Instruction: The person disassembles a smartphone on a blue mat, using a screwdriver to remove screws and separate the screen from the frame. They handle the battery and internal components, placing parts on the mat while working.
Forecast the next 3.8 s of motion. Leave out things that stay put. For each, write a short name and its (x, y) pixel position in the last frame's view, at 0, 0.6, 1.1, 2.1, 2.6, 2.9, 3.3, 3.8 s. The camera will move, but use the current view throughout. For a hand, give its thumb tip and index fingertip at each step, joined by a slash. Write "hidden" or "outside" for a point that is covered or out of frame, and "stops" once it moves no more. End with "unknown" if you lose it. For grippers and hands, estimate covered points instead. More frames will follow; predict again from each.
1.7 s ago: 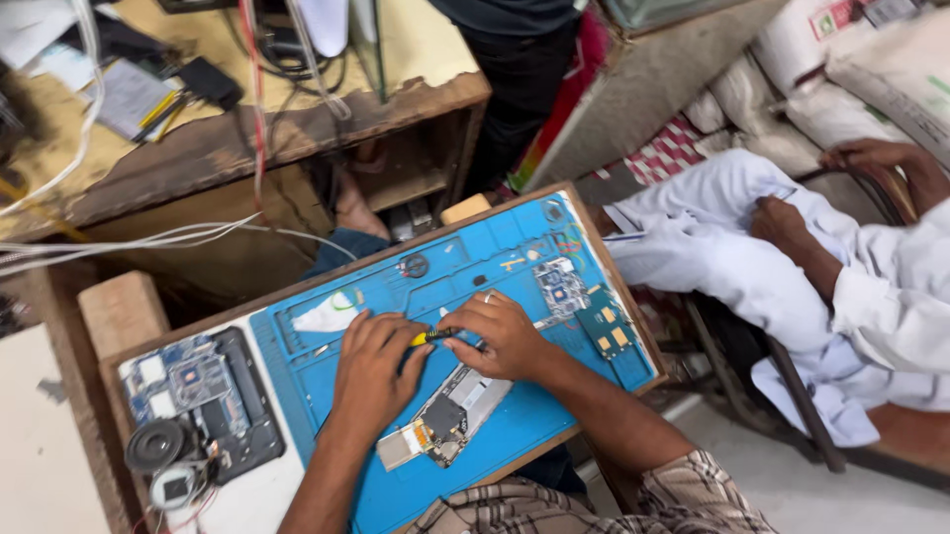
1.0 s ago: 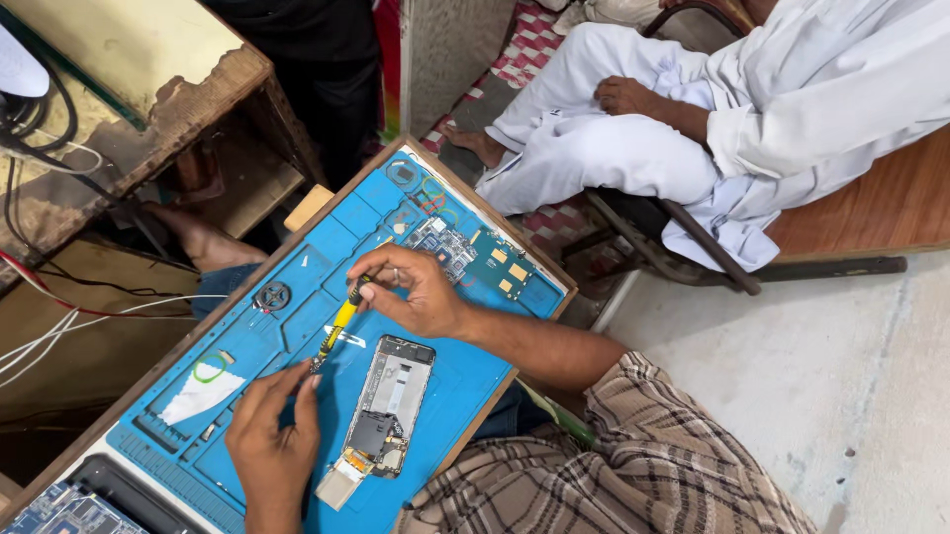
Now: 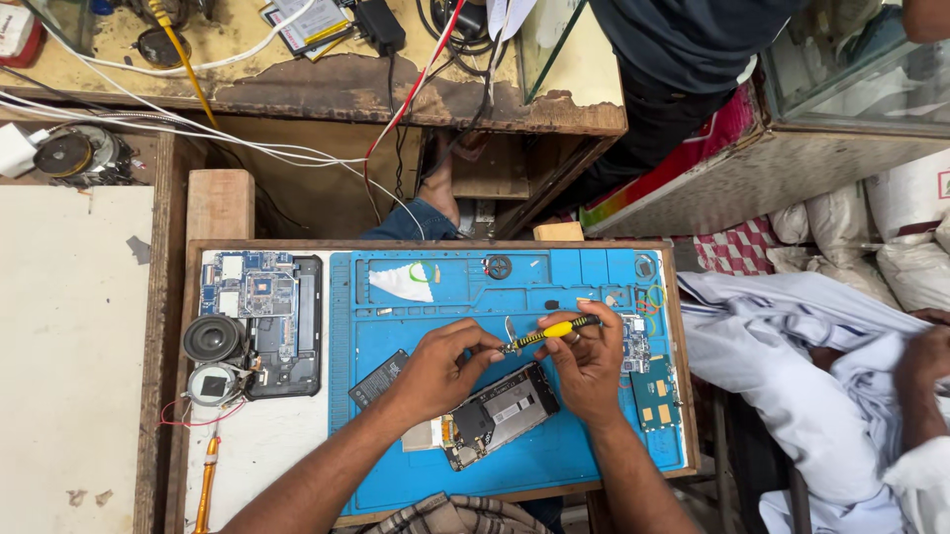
yellow and black screwdriver: (554, 331) (572, 325) (572, 325) (560, 333) (560, 321) (560, 321) (553, 334) (559, 334)
left hand: (500, 357)/(500, 350) (503, 366)/(504, 357) (505, 370)/(510, 361) (506, 392)/(513, 385) (508, 381)/(520, 372) (502, 381)/(519, 375) (500, 390)/(510, 389) (509, 393)/(510, 383)
right hand: (553, 339)/(580, 304) (569, 331)/(606, 288) (558, 337)/(607, 283) (547, 351)/(580, 285) (551, 336)/(577, 280) (548, 338)/(580, 276) (539, 352)/(579, 285) (540, 351)/(582, 289)

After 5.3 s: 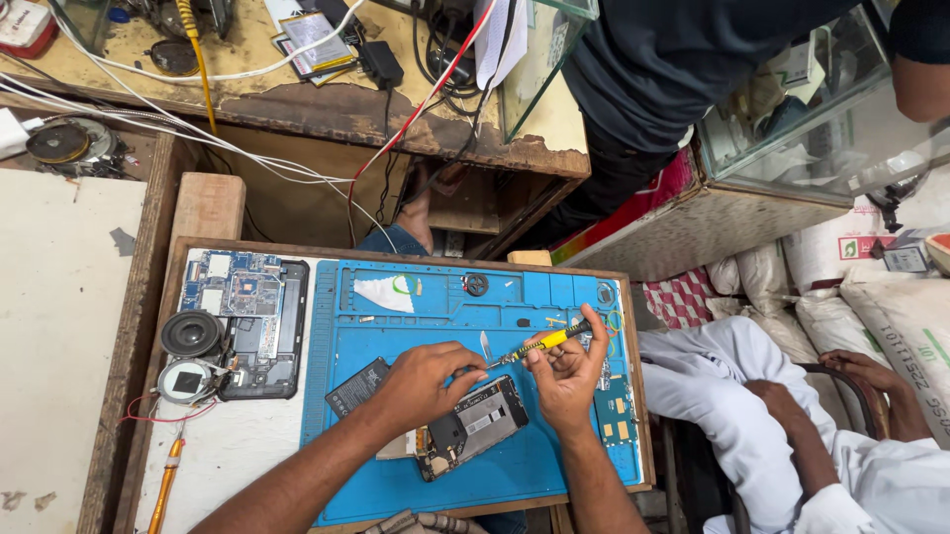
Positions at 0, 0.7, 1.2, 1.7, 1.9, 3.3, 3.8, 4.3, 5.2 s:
yellow and black screwdriver: (549, 341) (570, 339) (607, 380) (583, 382) (579, 402) (525, 393) (525, 404) stops
opened smartphone frame: (472, 427) (472, 427) (472, 427) (472, 427) (472, 427) (473, 399) (476, 403) (484, 404) (485, 400)
black phone cover plate with beige flap: (423, 439) (423, 439) (423, 439) (423, 439) (423, 439) (388, 343) (384, 330) (434, 310) (440, 309)
left hand: (483, 380)/(481, 372) (487, 375)/(484, 371) (485, 378)/(481, 364) (477, 371)/(475, 356) (482, 376)/(479, 356) (380, 322)/(389, 322) (393, 335)/(373, 321) (415, 322)/(405, 311) unknown
right hand: (531, 350)/(584, 306) (553, 344)/(618, 308) (587, 367)/(605, 359) (569, 384)/(631, 384) (564, 398)/(619, 398) (503, 401)/(510, 371) (506, 404)/(509, 371) (510, 409)/(507, 373) (513, 402)/(512, 370)

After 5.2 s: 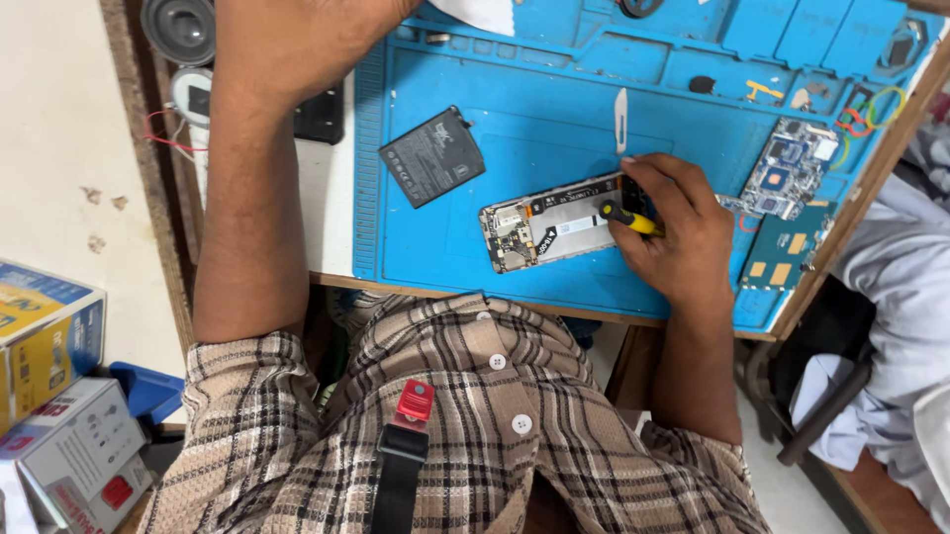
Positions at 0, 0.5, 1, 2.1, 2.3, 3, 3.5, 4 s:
yellow and black screwdriver: (638, 223) (623, 218) (628, 231) (666, 205) (672, 210) (629, 144) (634, 134) (652, 125)
opened smartphone frame: (561, 221) (541, 225) (537, 245) (591, 219) (579, 222) (610, 259) (602, 254) (600, 243)
black phone cover plate with beige flap: (511, 17) (513, 18) (512, 29) (532, 12) stops
right hand: (613, 209)/(627, 161) (602, 217)/(615, 163) (605, 218)/(622, 161) (630, 205)/(662, 144) (641, 202)/(672, 147) (616, 146)/(631, 84) (623, 146)/(637, 92) (630, 117)/(642, 102)

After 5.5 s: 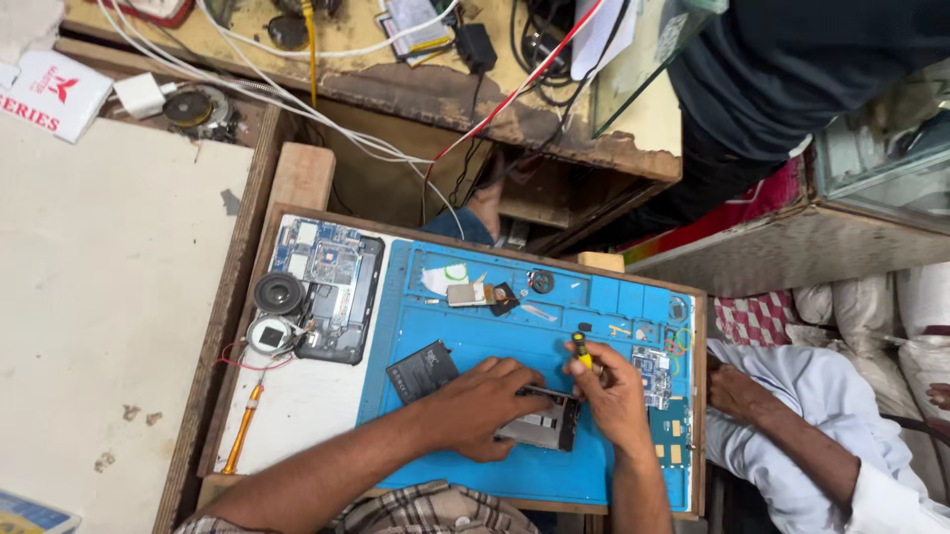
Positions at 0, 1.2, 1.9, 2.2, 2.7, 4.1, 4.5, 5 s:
yellow and black screwdriver: (585, 359) (590, 398) (600, 375) (594, 373) (578, 383) (569, 388) stops
left hand: (504, 447)/(547, 406) (530, 403)/(518, 389) (530, 407)/(543, 399) (533, 415)/(547, 404) (525, 417)/(542, 405) (521, 396)/(526, 390) (523, 392)/(526, 383) (517, 387)/(524, 379)
right hand: (573, 364)/(570, 345) (585, 404)/(576, 388) (592, 374)/(587, 373) (583, 373)/(580, 375) (557, 387)/(562, 380) (540, 391)/(549, 383) stops

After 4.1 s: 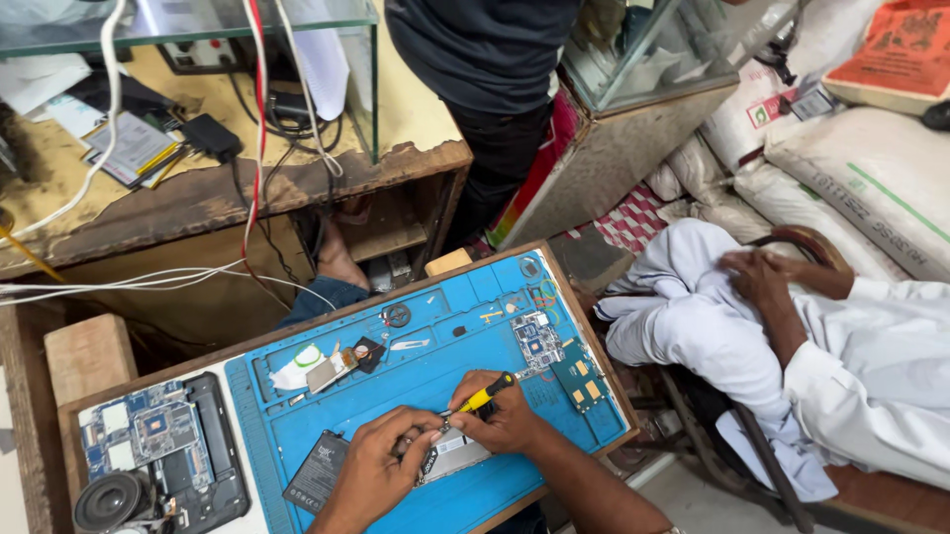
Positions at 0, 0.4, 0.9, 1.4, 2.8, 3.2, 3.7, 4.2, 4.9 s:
yellow and black screwdriver: (475, 400) (474, 406) (477, 406) (510, 390) (442, 459) (439, 459) (447, 441) (440, 447) (435, 469)
opened smartphone frame: (451, 449) (452, 452) (451, 451) (455, 447) (466, 420) stops
left hand: (436, 436)/(439, 427) (434, 432)/(434, 422) (427, 432)/(429, 421) (425, 433)/(409, 426) outside/(464, 524) (476, 531)/(457, 528) (478, 519)/(464, 510) (474, 522)/(463, 510) outside
right hand: (451, 420)/(456, 406) (449, 424)/(453, 409) (450, 421)/(451, 413) (465, 392)/(460, 391) (419, 489)/(421, 478) (415, 481)/(416, 479) (416, 466)/(408, 461) (415, 470)/(407, 464) (419, 506)/(404, 487)

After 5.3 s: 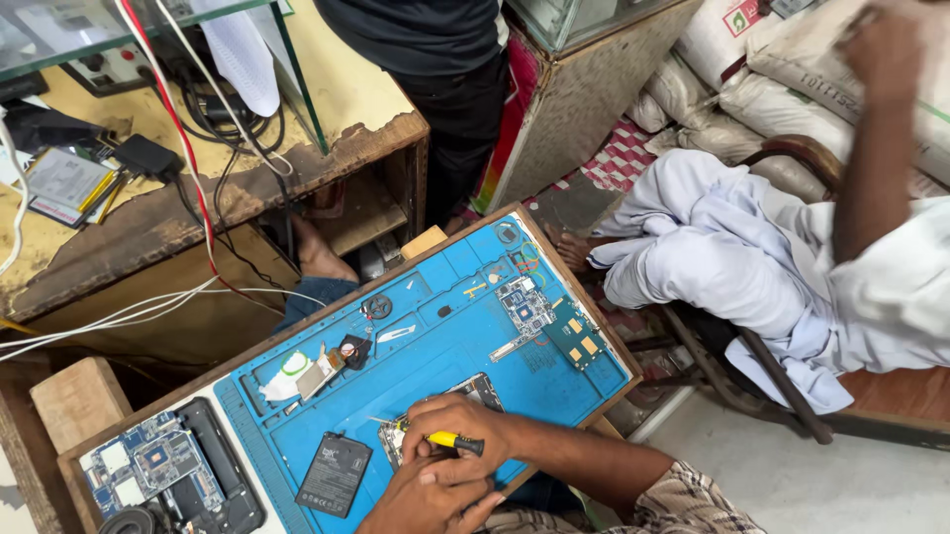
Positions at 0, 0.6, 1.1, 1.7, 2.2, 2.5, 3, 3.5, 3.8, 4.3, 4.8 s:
yellow and black screwdriver: (439, 438) (441, 436) (435, 441) (433, 433) (425, 435) (420, 438) (419, 434) (408, 467) (401, 487) (389, 522) outside
opened smartphone frame: (463, 393) (463, 393) (463, 393) (463, 393) (463, 393) (463, 393) (463, 393) (446, 413) (449, 411) (465, 415) (452, 436)
left hand: (494, 502)/(486, 489) (497, 500)/(487, 490) (498, 484)/(489, 469) (488, 496)/(482, 484) (478, 490)/(472, 478) (467, 494)/(462, 482) (463, 488)/(463, 472) (416, 419)/(412, 400) (425, 418)/(420, 402) (427, 424)/(418, 400) (432, 440)/(428, 417)
right hand: (428, 477)/(416, 457) (430, 472)/(414, 458) (426, 472)/(416, 462) (419, 469)/(410, 454) (410, 469)/(406, 463) (403, 473)/(399, 466) (397, 464)/(394, 459) (416, 406)/(406, 397) (384, 423)/(381, 409) outside/(362, 505) outside

